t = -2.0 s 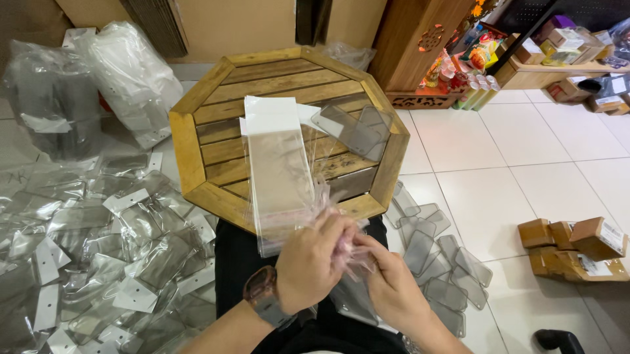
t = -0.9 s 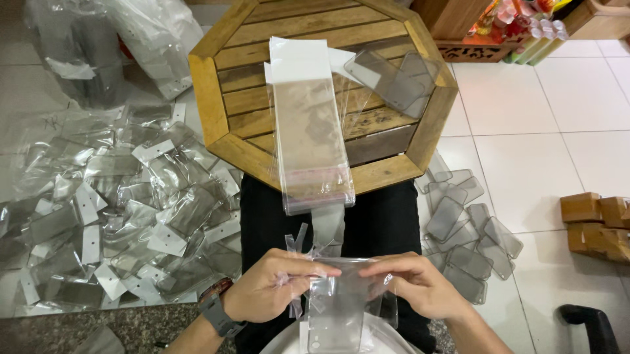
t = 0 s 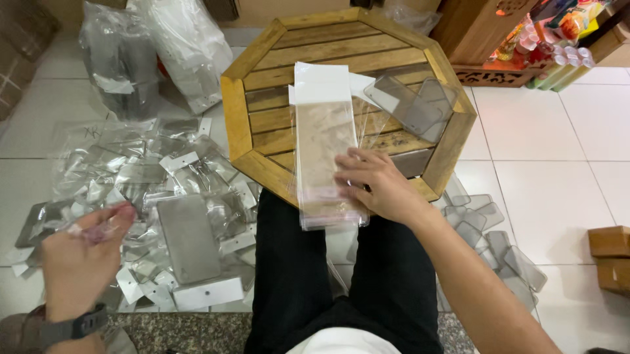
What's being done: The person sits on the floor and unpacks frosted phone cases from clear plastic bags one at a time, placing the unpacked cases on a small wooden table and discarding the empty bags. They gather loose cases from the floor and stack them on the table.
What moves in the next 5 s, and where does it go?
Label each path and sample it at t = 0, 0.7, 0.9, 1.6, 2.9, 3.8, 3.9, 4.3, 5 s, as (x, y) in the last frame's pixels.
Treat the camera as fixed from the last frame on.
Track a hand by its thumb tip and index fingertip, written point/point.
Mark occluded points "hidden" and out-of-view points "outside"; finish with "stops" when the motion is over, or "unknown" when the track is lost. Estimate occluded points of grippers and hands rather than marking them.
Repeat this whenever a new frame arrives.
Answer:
bunch of pink peel-off strips: (101, 227) (320, 166) (329, 150) (469, 11) (519, 264) (407, 159) (385, 162) (416, 226) (341, 212)
clear plastic bag with white header: (327, 143) (369, 83) outside outside outside (530, 262) (525, 260) (472, 245) (388, 241)
frosted gray phone case: (402, 103) (402, 103) (402, 103) (466, 57) (487, 297) (459, 290) (460, 290) (432, 274) (384, 260)
left hand: (133, 217)/(126, 212) (320, 168)/(325, 148) (332, 151)/(334, 142) outside (555, 282)/(517, 253) (394, 120)/(411, 142) (409, 151)/(419, 164) (446, 216)/(452, 225) (356, 214)/(366, 216)
right hand: (345, 192)/(337, 177) (387, 100)/(371, 105) (550, 92)/(521, 93) (616, 184)/(582, 172) (591, 236)/(539, 214) (585, 225)/(549, 207) (590, 221)/(556, 203) (532, 208)/(496, 185) (415, 229)/(409, 221)

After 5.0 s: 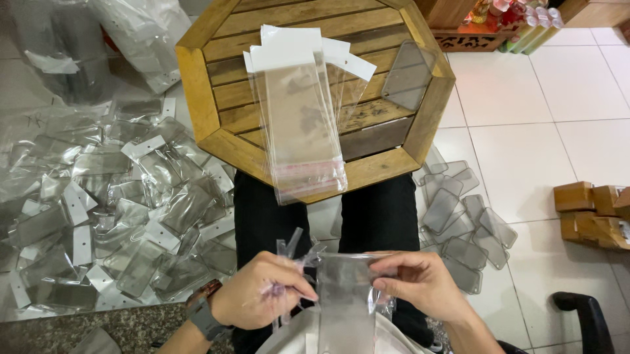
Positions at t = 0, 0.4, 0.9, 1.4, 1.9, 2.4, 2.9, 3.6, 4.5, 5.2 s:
bunch of pink peel-off strips: (279, 285) (252, 223) (63, 179) (259, 112) (315, 53) (316, 73) (299, 83) (312, 146) (308, 140) (311, 139)
clear plastic bag with white header: (348, 305) (305, 245) (169, 203) hidden hidden hidden hidden hidden hidden hidden
frosted gray phone case: (346, 317) (303, 255) (169, 197) hidden hidden hidden hidden hidden hidden hidden
clear plastic bag with white header: (300, 116) (300, 116) (269, 100) (357, 83) (384, 157) (372, 163) (346, 164) (346, 170) (345, 174) (347, 184)
frosted gray phone case: (408, 75) (408, 75) (408, 75) (371, 67) (337, 59) (375, 58) (342, 132) (348, 184) (343, 181) (344, 191)
stack of clear bags with white headers: (298, 118) (298, 118) (298, 118) (259, 94) (254, 61) stops
left hand: (300, 287)/(313, 289) (274, 216)/(279, 215) (87, 160)/(91, 156) (259, 113)/(268, 98) (333, 48)/(325, 48) (331, 62)/(324, 65) (318, 90)/(311, 76) (326, 153)/(321, 146) (318, 137)/(323, 122) (316, 144)/(323, 127)
right hand: (382, 282)/(375, 271) (332, 217)/(325, 198) (276, 121)/(274, 114) (430, 92)/(428, 75) (410, 135)/(391, 125) (374, 127)/(372, 117) (355, 143)/(348, 133) (350, 130)/(338, 125) (342, 152)/(334, 143) (339, 157)/(332, 143)

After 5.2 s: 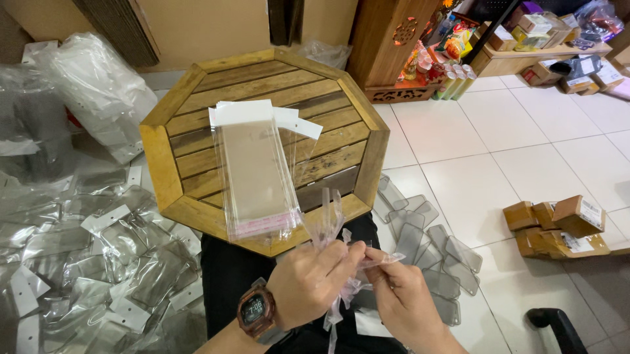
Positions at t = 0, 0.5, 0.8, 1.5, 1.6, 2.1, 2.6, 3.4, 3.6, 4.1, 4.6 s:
bunch of pink peel-off strips: (340, 261) (249, 220) (296, 287) (265, 334) (265, 340) (170, 320) outside (85, 302) (128, 246) (108, 221) (83, 190)
clear plastic bag with white header: (372, 285) (360, 285) (355, 291) outside outside (345, 298) (183, 227) (185, 216) stops
frosted gray phone case: (368, 293) (358, 311) (351, 319) outside outside (344, 303) (186, 221) (185, 217) stops
left hand: (348, 265)/(354, 243) (230, 194)/(251, 215) (326, 286)/(335, 283) (285, 336)/(305, 337) (278, 339)/(306, 337) (188, 296)/(202, 317) outside (83, 296)/(100, 290) (130, 237)/(140, 234) (179, 232)/(175, 231) (99, 183)/(95, 199)
right hand: (370, 267)/(358, 249) (408, 241)/(385, 232) (403, 237)/(378, 227) (366, 331)/(352, 317) (362, 331)/(352, 313) (360, 271)/(356, 236) (164, 216)/(178, 156) (268, 167)/(255, 147) (248, 144)/(246, 120) (245, 139)/(245, 115) (237, 142)/(230, 112)

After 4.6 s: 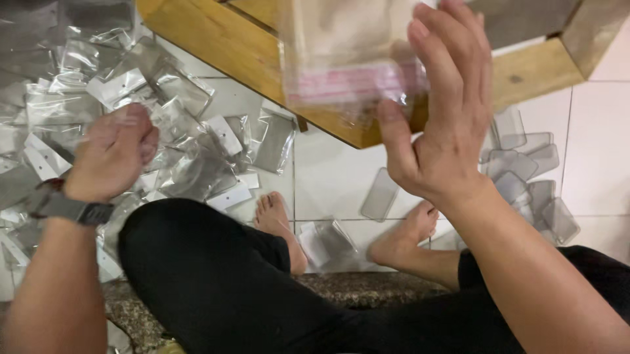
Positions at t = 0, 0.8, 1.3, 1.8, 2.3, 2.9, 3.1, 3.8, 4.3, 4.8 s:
bunch of pink peel-off strips: (128, 123) (275, 217) (273, 209) (341, 181) (375, 198) (331, 197) (259, 179) (307, 175) (303, 180) (297, 181)
crumpled clear plastic wrapper: hidden (461, 86) (448, 78) (423, 126) (408, 225) (372, 202) (354, 157) (382, 175) (360, 166) (329, 193)
left hand: (148, 110)/(147, 136) (297, 216)/(274, 193) (295, 203)/(290, 201) (342, 171)/(347, 186) (400, 210)/(406, 207) (362, 200)/(362, 195) (298, 168)/(305, 170) (330, 167)/(336, 173) (337, 174)/(335, 186) (329, 181)/(328, 185)
right hand: (399, 102)/(424, 45) (376, 193)/(372, 181) (427, 88)/(471, 32) (404, 123)/(422, 110) (401, 280)/(421, 195) (372, 234)/(386, 212) (410, 170)/(431, 133) (400, 168)/(401, 158) (402, 138)/(393, 155) (345, 185)/(343, 183)

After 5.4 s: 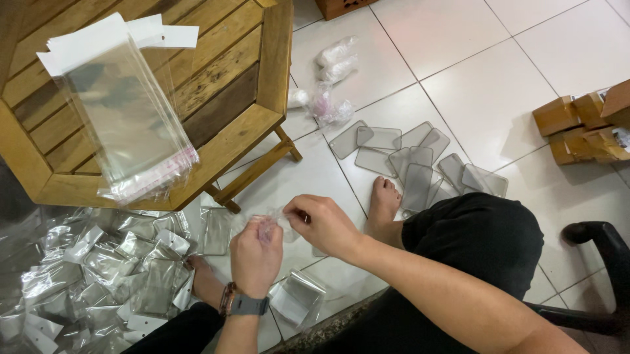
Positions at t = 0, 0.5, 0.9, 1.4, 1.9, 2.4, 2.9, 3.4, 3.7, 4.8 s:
bunch of pink peel-off strips: (265, 231) (261, 231) (281, 237) (274, 221) (269, 220) (273, 218) (274, 224) (266, 215) (269, 209) (275, 213)
crumpled clear plastic wrapper: (279, 222) (281, 215) (280, 218) (283, 195) (277, 198) (281, 197) (280, 203) (280, 195) (280, 195) (276, 205)
left hand: (276, 223)/(270, 219) (274, 225)/(261, 225) (281, 222)/(286, 235) (282, 222)/(278, 197) (276, 219)/(280, 201) (275, 221)/(280, 202) (267, 220)/(281, 208) (255, 221)/(268, 199) (247, 220)/(271, 199) (249, 216)/(276, 192)
right hand: (288, 216)/(287, 209) (296, 207)/(297, 206) (284, 217)/(283, 216) (281, 238)/(288, 224) (277, 240)/(277, 226) (277, 228)/(282, 216) (275, 240)/(279, 223) (274, 235)/(262, 215) (265, 239)/(268, 233) (282, 235)/(261, 198)

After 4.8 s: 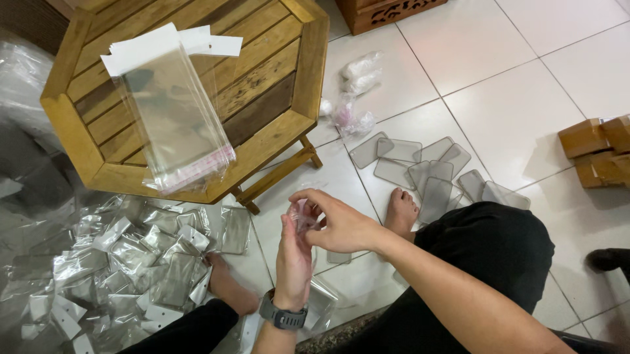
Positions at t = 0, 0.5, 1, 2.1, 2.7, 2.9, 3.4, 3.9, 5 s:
bunch of pink peel-off strips: (303, 215) (307, 216) (306, 213) (303, 211) (302, 207) (299, 209) (299, 201) (305, 204) (286, 222)
crumpled clear plastic wrapper: (305, 208) (308, 212) (307, 210) (303, 208) (304, 205) (302, 204) (300, 196) (305, 201) (285, 220)
left hand: (280, 217)/(305, 196) (285, 218)/(315, 199) (287, 216)/(310, 200) (303, 221)/(303, 199) (280, 215)/(302, 200) (258, 210)/(292, 198) (269, 212)/(298, 195) (325, 221)/(311, 201) (306, 250)/(303, 231)
right hand: (309, 237)/(292, 200) (315, 231)/(303, 196) (314, 233)/(295, 194) (300, 211)/(295, 185) (314, 237)/(296, 186) (307, 245)/(297, 194) (295, 230)/(294, 213) (310, 207)/(295, 175) (293, 227)/(290, 220)

